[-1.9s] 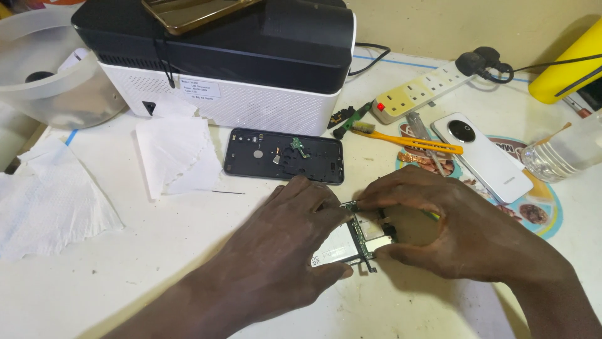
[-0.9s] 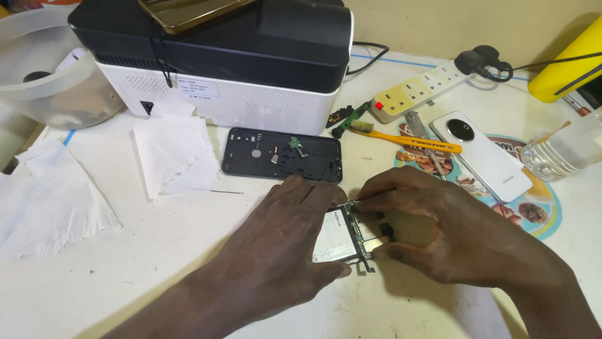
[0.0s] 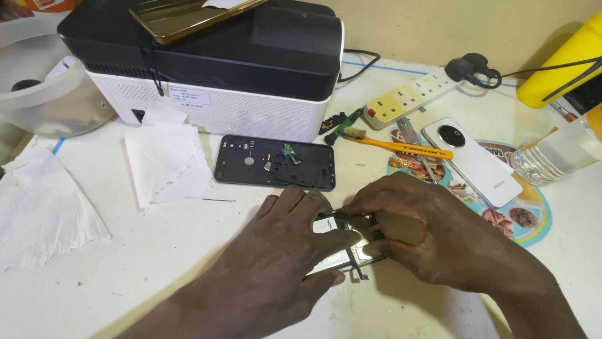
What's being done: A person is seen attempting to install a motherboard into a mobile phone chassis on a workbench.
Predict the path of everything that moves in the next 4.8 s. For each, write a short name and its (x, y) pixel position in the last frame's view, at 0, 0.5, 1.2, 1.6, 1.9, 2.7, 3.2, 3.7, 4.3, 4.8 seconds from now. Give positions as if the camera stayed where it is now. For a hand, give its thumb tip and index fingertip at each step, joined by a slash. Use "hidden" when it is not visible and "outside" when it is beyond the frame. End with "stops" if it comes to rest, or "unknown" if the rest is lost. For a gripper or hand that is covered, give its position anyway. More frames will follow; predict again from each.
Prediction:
open Nokia phone chassis with battery: (318, 249) (321, 249) (317, 249) (320, 235) (310, 232) (312, 256) (310, 257) (327, 258) (334, 264) (334, 264)
green phone motherboard with metal shield: (361, 238) (361, 237) (360, 233) (361, 217) (360, 214) (353, 226) (351, 220) (362, 213) stops
left hand: (337, 279)/(357, 244) (335, 276)/(360, 241) (338, 278)/(333, 211) (334, 269)/(339, 189) (338, 219)/(333, 193) (326, 205)/(337, 231) (322, 199)/(335, 217) (338, 203)/(329, 227) (343, 212)/(368, 226) (344, 211)/(373, 216)
right hand: (361, 251)/(342, 211) (365, 249)/(344, 212) (367, 243)/(352, 193) (367, 211)/(362, 185) (366, 206)/(363, 176) (357, 215)/(366, 192) (356, 206)/(363, 184) (364, 200)/(371, 175) (366, 203)/(364, 186) (366, 205)/(365, 188)

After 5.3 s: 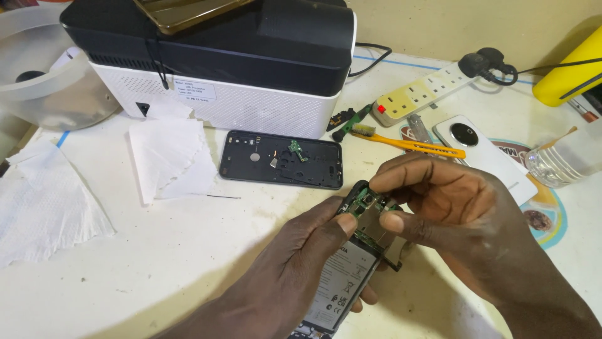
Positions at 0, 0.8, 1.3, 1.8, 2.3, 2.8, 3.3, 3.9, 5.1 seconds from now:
open Nokia phone chassis with battery: (343, 268) (344, 269) (345, 269) (345, 268) (340, 264) (333, 262) (329, 261) (322, 250) (326, 254)
green phone motherboard with metal shield: (373, 220) (376, 222) (377, 224) (373, 222) (365, 215) (358, 207) (353, 207) (342, 192) (349, 199)
left hand: (354, 211)/(383, 199) (355, 216)/(391, 215) (353, 215)/(386, 222) (361, 212)/(390, 224) (351, 201)/(379, 222) (339, 195)/(366, 223) (336, 198)/(355, 229) (326, 195)/(354, 197) (325, 200)/(350, 186)
right hand: (386, 224)/(376, 186) (375, 211)/(388, 187) (379, 201)/(381, 189) (368, 205)/(372, 189) (397, 206)/(384, 174) (384, 224)/(370, 187) (381, 226)/(372, 188) (370, 219)/(373, 179) (368, 222)/(371, 180)

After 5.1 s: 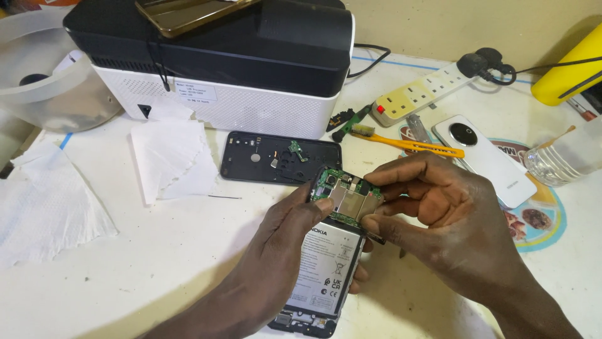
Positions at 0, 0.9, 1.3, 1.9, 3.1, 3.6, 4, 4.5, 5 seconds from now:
green phone motherboard with metal shield: (349, 200) (354, 207) (359, 210) (360, 208) (362, 212) (363, 211) (359, 210) stops
left hand: (326, 200)/(351, 187) (333, 203)/(359, 201) (337, 208)/(360, 202) (337, 208)/(364, 214) (331, 209)/(335, 187) (330, 217)/(363, 205) (331, 211)/(362, 208) (331, 210)/(357, 211) (331, 207)/(365, 208)
right hand: (368, 222)/(371, 180) (375, 202)/(379, 190) (373, 200)/(382, 197) (391, 202)/(385, 184) (381, 210)/(393, 201) (381, 204)/(388, 198) (375, 209)/(386, 196) (378, 208)/(376, 184) (374, 207)/(375, 184)

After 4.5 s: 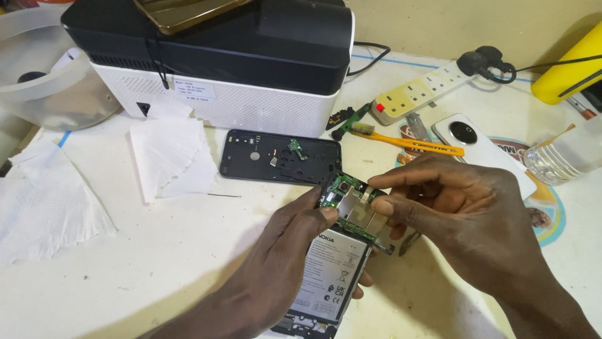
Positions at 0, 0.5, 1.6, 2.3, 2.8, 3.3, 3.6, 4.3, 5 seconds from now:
left hand: (332, 208)/(357, 210) (331, 206)/(365, 206) (346, 205)/(371, 195) (345, 197)/(366, 203) (336, 208)/(317, 186) (337, 209)/(362, 211) (322, 201)/(363, 213) (307, 169)/(366, 216) (329, 195)/(352, 191)
right hand: (378, 206)/(376, 183) (374, 206)/(375, 182) (375, 210)/(357, 182) (367, 218)/(367, 166) (371, 220)/(377, 173) (367, 224)/(368, 185) (366, 220)/(364, 181) (364, 221)/(356, 178) (362, 227)/(350, 179)

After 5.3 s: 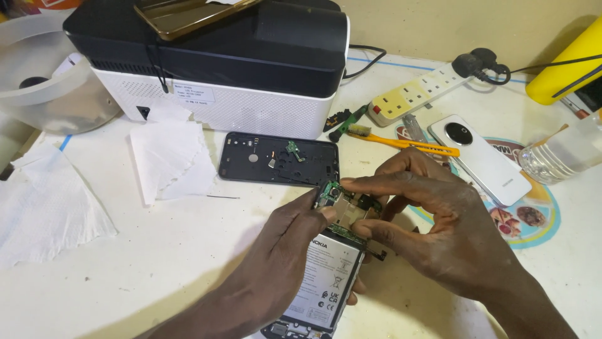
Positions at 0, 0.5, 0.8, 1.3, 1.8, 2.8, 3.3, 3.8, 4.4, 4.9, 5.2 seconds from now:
open Nokia phone chassis with battery: (325, 265) (327, 264) (323, 261) (325, 254) (326, 252) (318, 242) stops
green phone motherboard with metal shield: (347, 211) (351, 212) (350, 211) (376, 181) (354, 200) (328, 183) (329, 181) (329, 181) (323, 185) (326, 181) (327, 180)
left hand: (333, 206)/(353, 195) (324, 202)/(357, 202) (306, 173)/(335, 201) (300, 169)/(372, 211) (313, 176)/(361, 195) (297, 166)/(348, 180) (293, 164)/(351, 173) (295, 167)/(337, 168) (299, 172)/(338, 186) (308, 189)/(337, 185) (319, 213)/(343, 183)
right hand: (359, 228)/(347, 184) (359, 225)/(354, 183) (367, 227)/(358, 171) (409, 184)/(404, 131) (376, 194)/(386, 181) (357, 197)/(354, 194) (358, 201)/(354, 195) (349, 200)/(349, 194) (343, 208)/(336, 189) (368, 208)/(335, 180) (382, 211)/(338, 179)

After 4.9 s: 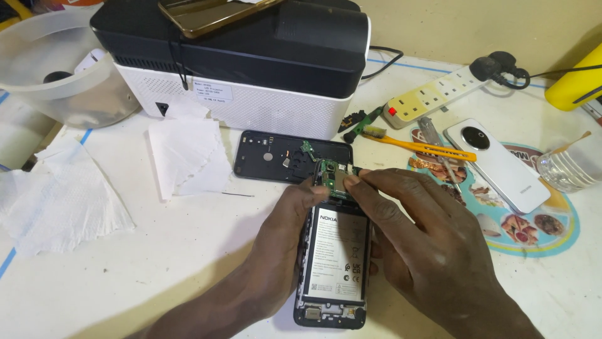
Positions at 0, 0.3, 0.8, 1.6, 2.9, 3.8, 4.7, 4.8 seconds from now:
open Nokia phone chassis with battery: (336, 243) (337, 243) (337, 245) (342, 245) (342, 247) (339, 252) (344, 261) (341, 263)
green phone motherboard with metal shield: (343, 181) (343, 180) (344, 182) (340, 185) (340, 190) (349, 194) (364, 211) (362, 212)
left hand: (323, 188)/(351, 185) (334, 213)/(358, 184) (338, 202)/(366, 179) (335, 207)/(357, 183) (353, 215)/(367, 187) (335, 196)/(363, 199) (343, 198)/(352, 188) (342, 201)/(339, 187)
right hand: (384, 209)/(353, 180) (398, 213)/(355, 180) (394, 203)/(355, 180) (386, 210)/(350, 184) (373, 207)/(351, 190) (378, 207)/(359, 192) (383, 197)/(371, 178) (383, 197)/(369, 177)

